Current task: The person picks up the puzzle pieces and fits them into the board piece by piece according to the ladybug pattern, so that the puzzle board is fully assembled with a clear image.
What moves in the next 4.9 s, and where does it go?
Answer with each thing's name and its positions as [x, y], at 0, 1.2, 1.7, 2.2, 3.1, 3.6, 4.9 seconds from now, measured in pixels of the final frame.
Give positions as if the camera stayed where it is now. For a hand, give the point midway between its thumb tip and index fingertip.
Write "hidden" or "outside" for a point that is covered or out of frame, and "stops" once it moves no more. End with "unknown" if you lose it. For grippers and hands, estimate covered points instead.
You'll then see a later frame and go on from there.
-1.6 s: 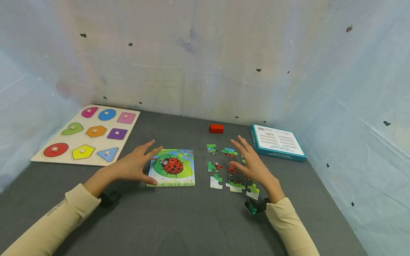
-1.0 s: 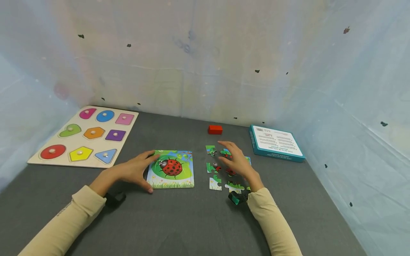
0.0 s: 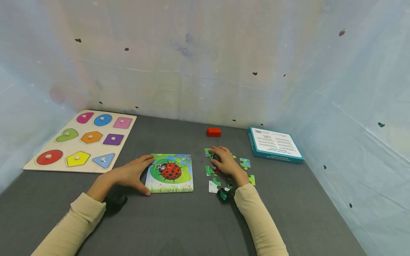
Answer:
green corner puzzle piece: [209, 152] [200, 147] [180, 146] [168, 155] [158, 158] stops
right hand: [208, 156] [198, 150] [177, 150] [164, 159] [156, 163] [156, 163] [223, 150]

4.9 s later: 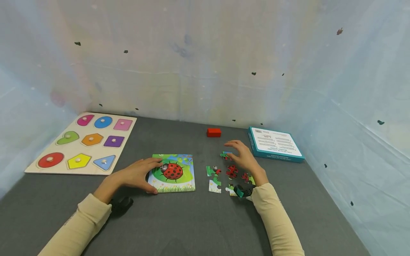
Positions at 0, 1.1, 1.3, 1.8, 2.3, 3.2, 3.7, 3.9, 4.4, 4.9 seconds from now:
green and blue edge puzzle piece: [226, 155] [227, 156] [222, 155] [200, 150] [178, 155] [171, 159] stops
right hand: [223, 150] [225, 158] [221, 157] [198, 152] [178, 158] [170, 164] stops

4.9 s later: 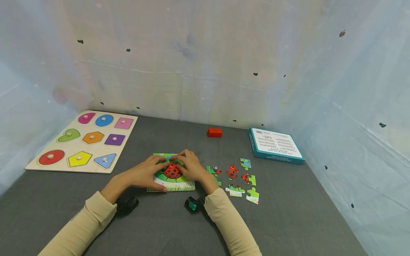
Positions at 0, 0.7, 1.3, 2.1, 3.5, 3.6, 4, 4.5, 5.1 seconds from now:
blue and green corner puzzle piece: [245, 164] [245, 164] [245, 163] [245, 163] [214, 150] [209, 151] [195, 156] [186, 161] [185, 160]
right hand: [170, 163] [172, 162] [221, 152] [246, 163] [214, 153] [210, 153] [195, 158] [186, 162] [183, 163]

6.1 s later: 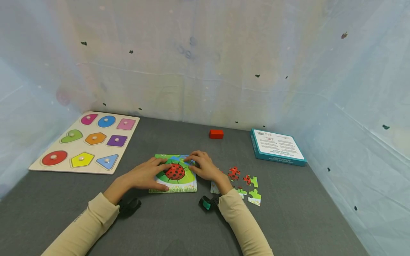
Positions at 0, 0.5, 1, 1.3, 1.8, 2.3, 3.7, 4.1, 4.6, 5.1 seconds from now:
left hand: [168, 178] [167, 177] [175, 176] [177, 178] [178, 177] [172, 175] [157, 175] unknown
right hand: [184, 165] [184, 165] [184, 165] [183, 167] [182, 172] [182, 172] [197, 165] [213, 165] [214, 173] [213, 174]

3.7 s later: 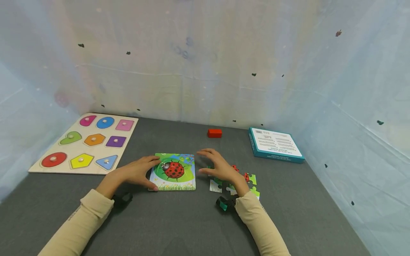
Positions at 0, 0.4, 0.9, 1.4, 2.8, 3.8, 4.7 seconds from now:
green puzzle piece with ladybug face: hidden [212, 171] [213, 171] [213, 170] [165, 170] [161, 170] [161, 169]
right hand: [196, 163] [212, 164] [213, 172] [212, 172] [165, 173] [160, 173] [160, 174]

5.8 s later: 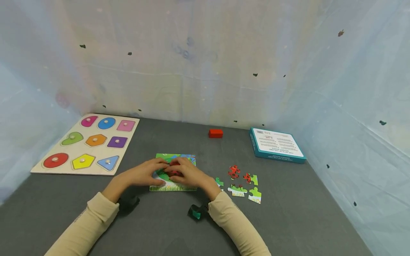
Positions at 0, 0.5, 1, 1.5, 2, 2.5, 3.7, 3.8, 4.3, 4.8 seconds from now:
red black-spotted puzzle piece: [234, 171] [234, 171] [234, 171] [233, 172] [233, 171] [221, 165] [176, 169] stops
right hand: [164, 176] [201, 168] [233, 172] [234, 174] [234, 174] [221, 168] [176, 171] [175, 172] stops

